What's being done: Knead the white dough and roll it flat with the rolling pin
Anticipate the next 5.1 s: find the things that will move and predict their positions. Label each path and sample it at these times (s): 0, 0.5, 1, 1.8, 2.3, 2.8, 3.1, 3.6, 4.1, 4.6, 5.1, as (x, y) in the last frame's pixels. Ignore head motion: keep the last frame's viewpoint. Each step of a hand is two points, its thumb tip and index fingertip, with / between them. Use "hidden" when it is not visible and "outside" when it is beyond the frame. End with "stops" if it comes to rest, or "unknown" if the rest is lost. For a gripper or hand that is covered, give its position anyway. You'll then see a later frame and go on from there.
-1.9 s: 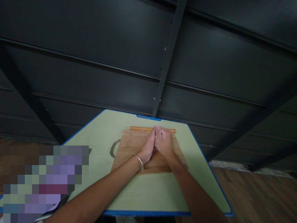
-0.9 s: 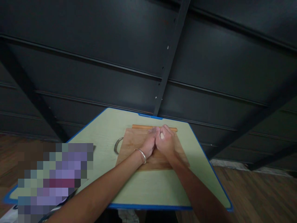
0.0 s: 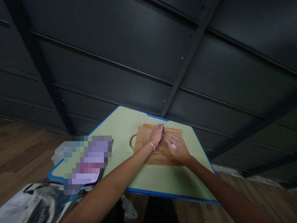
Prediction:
white dough: (173, 146) (171, 149) (169, 150) (165, 150) (167, 147) (172, 150) (170, 149) (164, 148) (168, 153) (168, 151) (169, 150)
left hand: (165, 125)/(165, 130) (165, 124)/(165, 130) (163, 121)/(164, 121) (161, 120)/(161, 126) (160, 120)/(161, 126) (162, 122)/(162, 127) (164, 122)/(163, 129) (162, 120)/(161, 127) (160, 119)/(159, 126) stops
right hand: (166, 140)/(166, 145) (168, 140)/(168, 143) (160, 145)/(157, 143) (161, 145)/(163, 143) (161, 147)/(160, 145) (166, 146)/(164, 149) (164, 142)/(168, 150) (158, 146)/(159, 147) (158, 143)/(161, 148) (161, 159)/(160, 157) (161, 155)/(165, 144)

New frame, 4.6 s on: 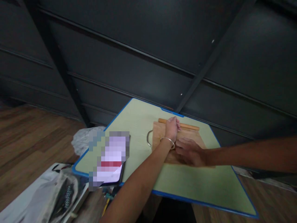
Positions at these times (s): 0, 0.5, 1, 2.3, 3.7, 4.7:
white dough: (185, 150) (185, 148) (191, 146) (190, 147) (186, 146) (190, 149)
right hand: (177, 157)/(175, 155) (177, 153)/(180, 142) (188, 156)/(184, 139) (185, 153)/(200, 152) (178, 149)/(184, 140) (180, 157)/(181, 140)

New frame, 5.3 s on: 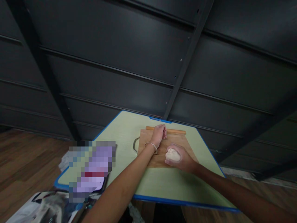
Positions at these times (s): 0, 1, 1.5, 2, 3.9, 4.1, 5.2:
white dough: (173, 155) (180, 153) (177, 155) (176, 150) (176, 136) (172, 134) (174, 126)
right hand: (165, 160)/(167, 153) (175, 146)/(173, 147) (168, 147)/(166, 140) (177, 138)/(176, 143) (179, 127)/(178, 129) (175, 126)/(172, 129) (177, 122)/(171, 124)

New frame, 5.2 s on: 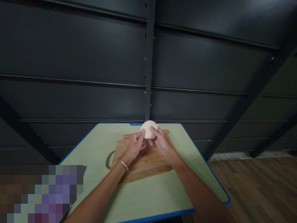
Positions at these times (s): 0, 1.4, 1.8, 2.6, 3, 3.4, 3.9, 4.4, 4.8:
white dough: (149, 129) (147, 145) (147, 145) (148, 146) (150, 147) stops
wooden rolling pin: (147, 134) (147, 134) (147, 134) (145, 133) (147, 126) (149, 129) (148, 139) stops
left hand: (147, 130)/(143, 142) (146, 134)/(139, 147) (153, 141)/(156, 137) (152, 142)/(152, 144) (155, 155)/(156, 146) (149, 137)/(149, 138) (140, 133)/(136, 139) (133, 135)/(133, 132) (141, 134)/(143, 133)
right hand: (149, 126)/(147, 128) (143, 137)/(148, 148) (158, 132)/(156, 134) (154, 133)/(154, 133) (157, 130)/(156, 128) (158, 134)/(156, 131) (155, 134)/(157, 139) (154, 131)/(157, 131) (150, 130)/(152, 129)

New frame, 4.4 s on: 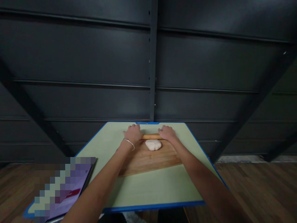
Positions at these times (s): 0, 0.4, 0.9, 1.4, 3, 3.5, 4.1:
left hand: (139, 132)/(139, 130) (146, 132)/(149, 132) (145, 136)/(149, 132) (145, 132)/(144, 132) (143, 133)/(143, 133) (145, 135)/(146, 131) (145, 136)/(145, 134)
right hand: (159, 129)/(162, 130) (155, 129)/(157, 128) (157, 131)/(157, 132) (155, 129)/(156, 131) (151, 131)/(155, 129) stops

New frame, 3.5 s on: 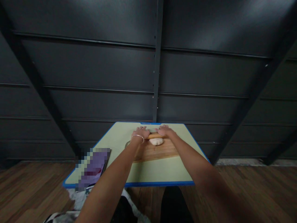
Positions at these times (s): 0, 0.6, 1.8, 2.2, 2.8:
wooden rolling pin: (155, 136) (154, 136) (154, 141) (155, 143) (156, 145)
left hand: (149, 133)/(149, 130) (148, 134)/(148, 133) (147, 138)/(146, 138) (150, 142)/(148, 140) (150, 143)/(148, 140)
right hand: (154, 129)/(159, 128) (155, 129)/(159, 129) (157, 134)/(160, 135) (159, 137)/(161, 137) (160, 140)/(161, 138)

